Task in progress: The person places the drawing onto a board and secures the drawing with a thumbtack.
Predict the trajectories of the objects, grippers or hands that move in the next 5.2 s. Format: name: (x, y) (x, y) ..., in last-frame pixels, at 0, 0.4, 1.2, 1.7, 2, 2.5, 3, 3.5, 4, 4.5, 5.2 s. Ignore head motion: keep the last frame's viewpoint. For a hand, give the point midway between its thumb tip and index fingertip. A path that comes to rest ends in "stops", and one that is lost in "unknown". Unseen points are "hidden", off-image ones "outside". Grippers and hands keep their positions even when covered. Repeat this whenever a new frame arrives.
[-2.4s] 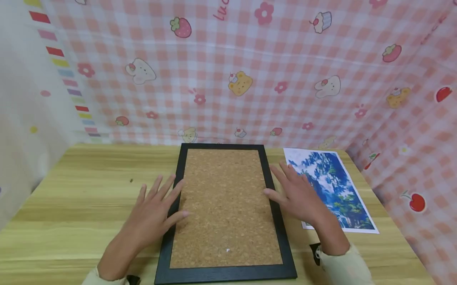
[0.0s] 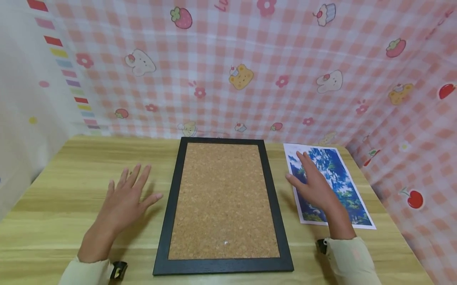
left hand: (159, 177) (151, 173) (137, 171) (132, 167) (131, 168) (135, 171) (137, 171) (133, 168) (135, 172) (135, 175) (135, 176)
right hand: (288, 162) (290, 161) (309, 163) (324, 166) (336, 171) (346, 179) (345, 188) (345, 193) (346, 196) (347, 198) unknown

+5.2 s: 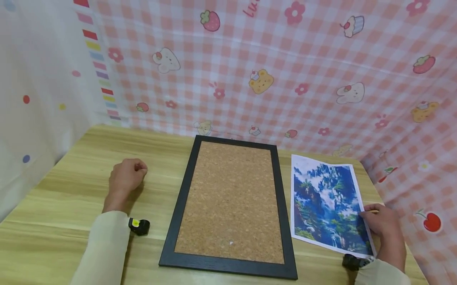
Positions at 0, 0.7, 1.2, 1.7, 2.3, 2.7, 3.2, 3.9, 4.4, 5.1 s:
blue landscape drawing: (331, 197) (326, 193) (327, 190) (316, 186) (296, 191) (291, 193) (283, 197) (276, 199) (269, 198) (262, 198)
small metal thumbtack: hidden hidden hidden hidden hidden hidden (144, 160) (150, 158) (156, 159) (160, 158)
left hand: (149, 168) (147, 165) (145, 161) (145, 160) (145, 161) (147, 160) (147, 157) (153, 156) (159, 156) (164, 156)

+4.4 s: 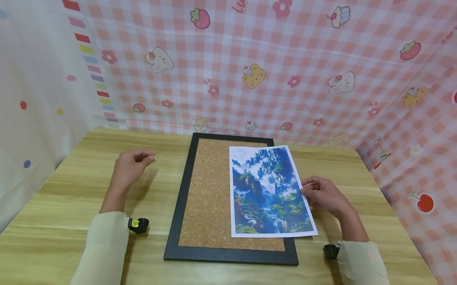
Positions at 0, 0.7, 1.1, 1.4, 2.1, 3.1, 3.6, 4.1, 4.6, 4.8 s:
blue landscape drawing: (267, 191) (261, 191) (258, 190) (255, 190) (245, 191) (236, 191) (233, 194) stops
small metal thumbtack: (154, 158) (159, 157) (160, 156) (164, 157) (179, 160) (193, 159) (200, 155) (207, 152) (219, 151) (220, 151)
left hand: (157, 155) (162, 155) (163, 154) (166, 155) (181, 158) (194, 157) (200, 153) (208, 151) (219, 149) (221, 149)
right hand: (296, 186) (289, 186) (288, 187) (284, 186) (276, 188) (268, 189) (265, 191) stops

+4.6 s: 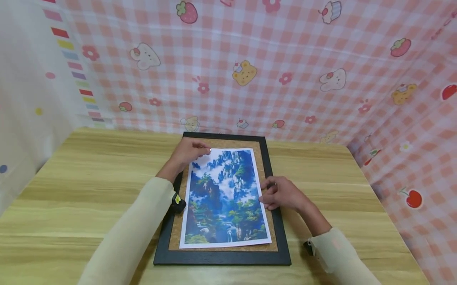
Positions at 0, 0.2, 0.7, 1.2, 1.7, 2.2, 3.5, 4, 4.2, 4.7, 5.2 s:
small metal thumbtack: (210, 150) (212, 150) (218, 148) (220, 149) stops
left hand: (210, 148) (212, 148) (217, 147) stops

